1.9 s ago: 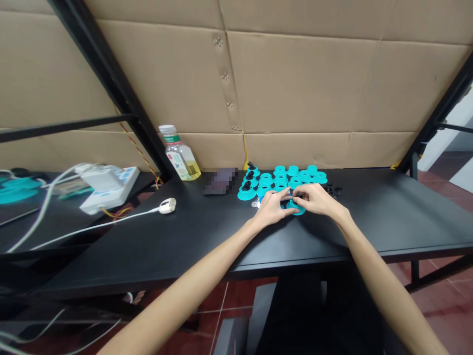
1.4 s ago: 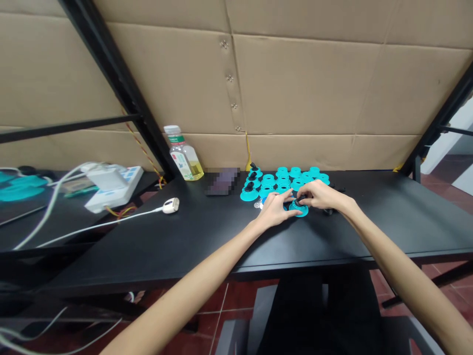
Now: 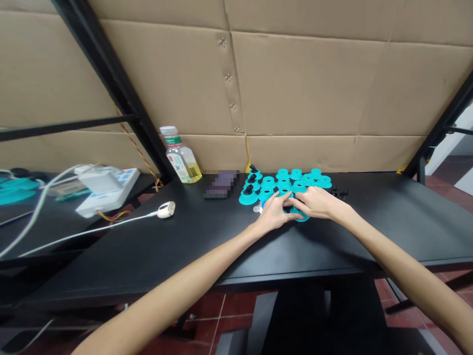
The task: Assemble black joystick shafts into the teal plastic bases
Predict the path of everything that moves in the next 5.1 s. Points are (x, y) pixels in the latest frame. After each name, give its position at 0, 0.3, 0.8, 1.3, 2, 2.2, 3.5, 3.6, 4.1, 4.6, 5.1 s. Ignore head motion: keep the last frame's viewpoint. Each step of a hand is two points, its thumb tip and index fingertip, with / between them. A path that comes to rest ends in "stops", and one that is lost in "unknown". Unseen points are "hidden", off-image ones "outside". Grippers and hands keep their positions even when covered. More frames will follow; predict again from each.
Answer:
left hand: (303, 217)/(296, 193) (303, 218)/(295, 192) (305, 219)/(299, 194) (305, 219)/(297, 194) (305, 219)/(299, 196) (305, 218)/(302, 202) (304, 217)/(301, 208) (304, 217)/(302, 206) stops
right hand: (294, 203)/(299, 206) (296, 200)/(305, 208) (295, 198)/(298, 201) (294, 201)/(313, 209) (296, 202)/(304, 207) (294, 196)/(301, 202) (292, 200)/(312, 207) (294, 197)/(314, 206) (298, 205)/(300, 208) (295, 194)/(304, 202) (305, 200)/(304, 201)

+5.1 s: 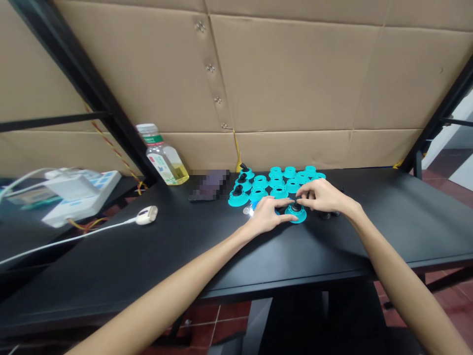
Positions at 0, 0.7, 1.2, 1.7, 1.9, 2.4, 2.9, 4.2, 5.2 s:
teal plastic base: (296, 214) (297, 215) (297, 215) (297, 214) (297, 214) (297, 215) (297, 215) (295, 216) (274, 172)
black joystick shaft: (296, 205) (296, 207) (295, 204) (296, 206) (297, 205) (296, 204) (298, 205) (295, 206) (278, 161)
left hand: (299, 219)/(297, 203) (298, 217)/(297, 206) (298, 217)/(296, 206) (299, 216)/(298, 205) (298, 217)/(297, 202) (299, 215)/(297, 207) (299, 217)/(299, 195) (298, 218)/(297, 191) (268, 192)/(272, 191)
right hand: (298, 200)/(298, 202) (289, 200)/(310, 209) (290, 208)/(293, 208) (291, 194)/(304, 205) (293, 192)/(307, 204) (293, 202)/(312, 206) (297, 204)/(305, 206) (293, 205)/(306, 210) (275, 160)/(286, 168)

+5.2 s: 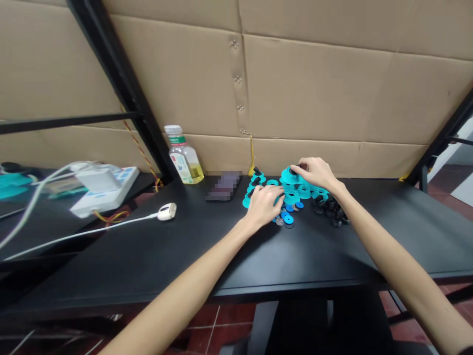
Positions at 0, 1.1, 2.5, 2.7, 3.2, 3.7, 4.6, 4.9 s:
teal plastic base: (290, 177) (272, 180) stops
black joystick shaft: (293, 168) (274, 172) stops
small silver metal disc: hidden hidden hidden hidden (278, 219) (282, 212) (311, 198) (313, 203)
left hand: (283, 196)/(286, 195) (284, 204)/(283, 209) (282, 198)/(285, 198) (281, 198)/(283, 198) (274, 195)/(276, 197) (275, 195)/(276, 198) (298, 206)/(297, 205) (305, 215)/(302, 210)
right hand: (292, 167)/(300, 174) (276, 183)/(278, 180) (311, 212)/(320, 214) (306, 206)/(316, 208) (281, 222)/(282, 218) (278, 220)/(280, 217) (313, 195)/(313, 198) (316, 201)/(316, 205)

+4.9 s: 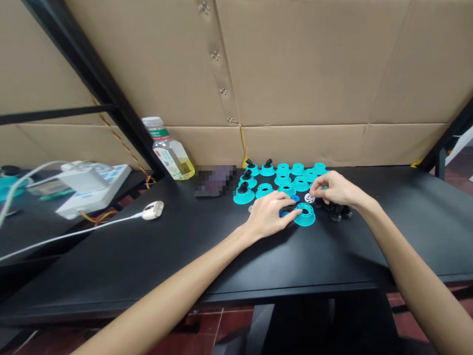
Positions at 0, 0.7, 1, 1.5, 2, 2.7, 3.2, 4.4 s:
small silver metal disc: (309, 197) (300, 199) (300, 201) (300, 201) (304, 208) stops
blue plastic washer: hidden hidden hidden hidden (277, 212) (277, 211) (277, 210) (294, 195)
left hand: (300, 211)/(297, 205) (298, 203)/(300, 204) (297, 204)/(299, 206) (295, 204)/(299, 205) (282, 195)/(282, 191) (277, 215)/(281, 205) (278, 216)/(279, 208) (290, 203)/(290, 196)
right hand: (312, 195)/(312, 199) (300, 201)/(302, 205) (302, 204)/(301, 208) (302, 208)/(301, 206) (305, 215)/(301, 209) (303, 203)/(302, 204) (302, 202)/(302, 205) (296, 192)/(298, 196)

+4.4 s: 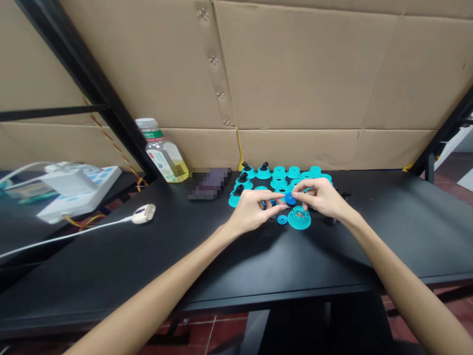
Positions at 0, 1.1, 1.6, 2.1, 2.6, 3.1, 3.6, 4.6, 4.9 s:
blue plastic washer: (290, 198) (289, 204) (300, 208) stops
thin black O-ring: hidden hidden hidden (273, 212) (273, 211) (275, 209) (289, 202) (299, 211) (299, 210)
left hand: (286, 207)/(286, 199) (286, 206)/(291, 207) (276, 207)/(279, 205) (273, 216)/(278, 211) (272, 215)/(278, 211) (276, 209)/(278, 207) (290, 206)/(285, 201) (298, 222)/(299, 219) (298, 222)/(299, 218)
right hand: (292, 195)/(294, 199) (291, 209)/(290, 205) (300, 211)/(298, 205) (301, 216)/(298, 211) (299, 214)/(298, 212) (299, 212)/(294, 207) (293, 201)/(293, 204) (301, 207)/(301, 211) (302, 207)/(301, 209)

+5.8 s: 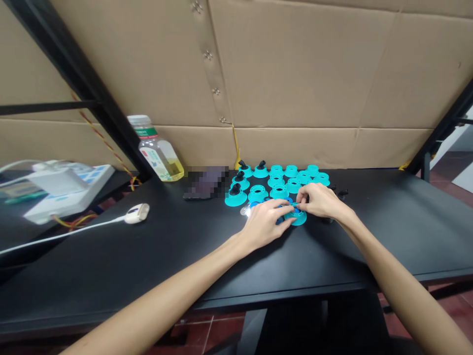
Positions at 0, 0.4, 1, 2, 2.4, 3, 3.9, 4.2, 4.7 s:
black joystick shaft: hidden (312, 194) (302, 196) (294, 205) (295, 206) (294, 206) (292, 206) (291, 205) (294, 208)
left hand: (294, 218)/(295, 212) (294, 215)/(293, 211) (293, 218)/(293, 193) (297, 218)/(292, 193) (298, 218)/(292, 196) (298, 218)/(292, 200) (297, 219)/(286, 194) stops
right hand: (301, 206)/(299, 207) (310, 194)/(313, 193) (306, 197)/(309, 196) (298, 205)/(296, 207) (297, 205)/(298, 208) (296, 207)/(300, 208) (286, 203)/(302, 208) (290, 204)/(302, 211) (287, 200)/(301, 210)

